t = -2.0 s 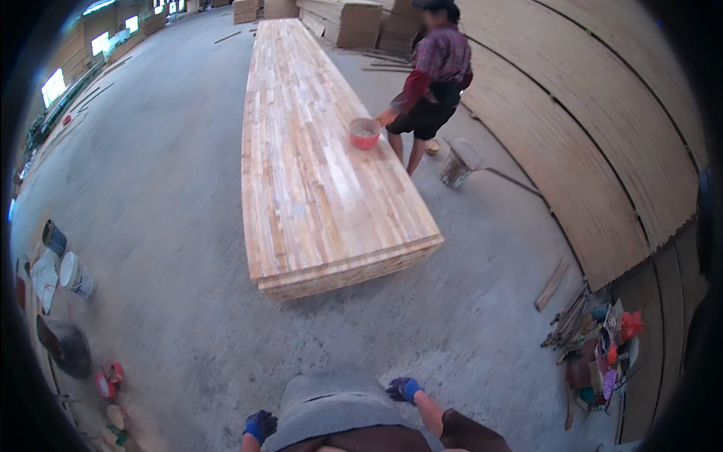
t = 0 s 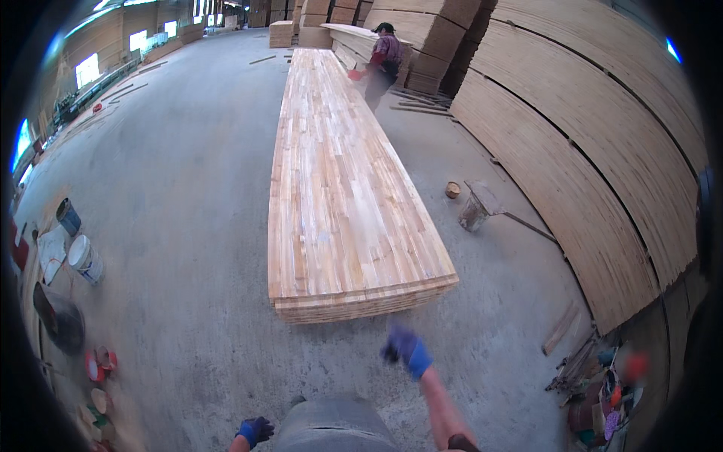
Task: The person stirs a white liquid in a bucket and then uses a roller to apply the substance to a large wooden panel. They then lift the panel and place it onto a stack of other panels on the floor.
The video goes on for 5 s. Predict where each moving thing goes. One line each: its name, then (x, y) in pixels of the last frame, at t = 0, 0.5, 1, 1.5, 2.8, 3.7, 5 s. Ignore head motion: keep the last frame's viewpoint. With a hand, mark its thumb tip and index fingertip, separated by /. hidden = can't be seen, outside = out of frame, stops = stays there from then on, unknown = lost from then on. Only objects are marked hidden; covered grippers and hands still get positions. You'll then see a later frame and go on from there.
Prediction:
left hand: (259, 417)/(266, 422) (264, 427)/(271, 429) (253, 411)/(262, 415) (256, 423)/(263, 427) (257, 426)/(264, 428) outside outside
right hand: (389, 340)/(385, 340) (358, 343)/(361, 341) (392, 409)/(390, 415) (399, 422)/(394, 428) (397, 414)/(394, 417) (383, 405)/(384, 409) (373, 390)/(375, 394)

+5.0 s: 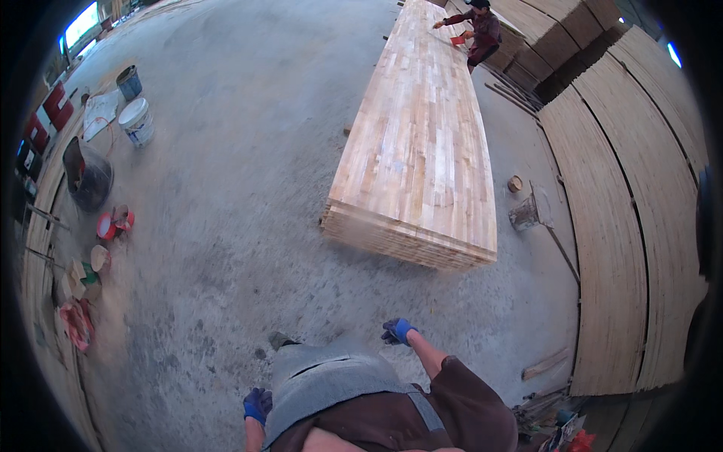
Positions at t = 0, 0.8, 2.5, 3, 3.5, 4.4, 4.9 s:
left hand: (254, 386)/(262, 387) (184, 390)/(194, 387) unknown
right hand: (382, 324)/(381, 329) (269, 291)/(273, 294) (77, 402)/(79, 401) unknown

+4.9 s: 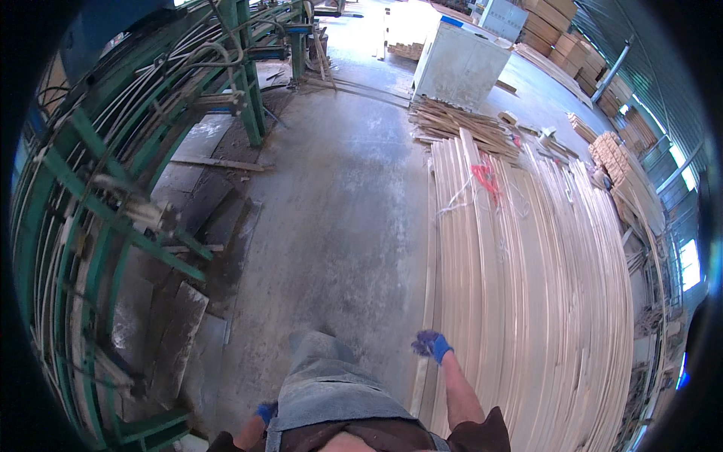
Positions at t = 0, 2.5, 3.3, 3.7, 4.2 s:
left hand: (274, 392)/(279, 396) (374, 28)/(374, 31) (358, 26)/(357, 28) stops
right hand: (423, 334)/(418, 337) (403, 59)/(400, 60) (381, 39)/(381, 40) (377, 49)/(376, 52) (377, 55)/(375, 57)

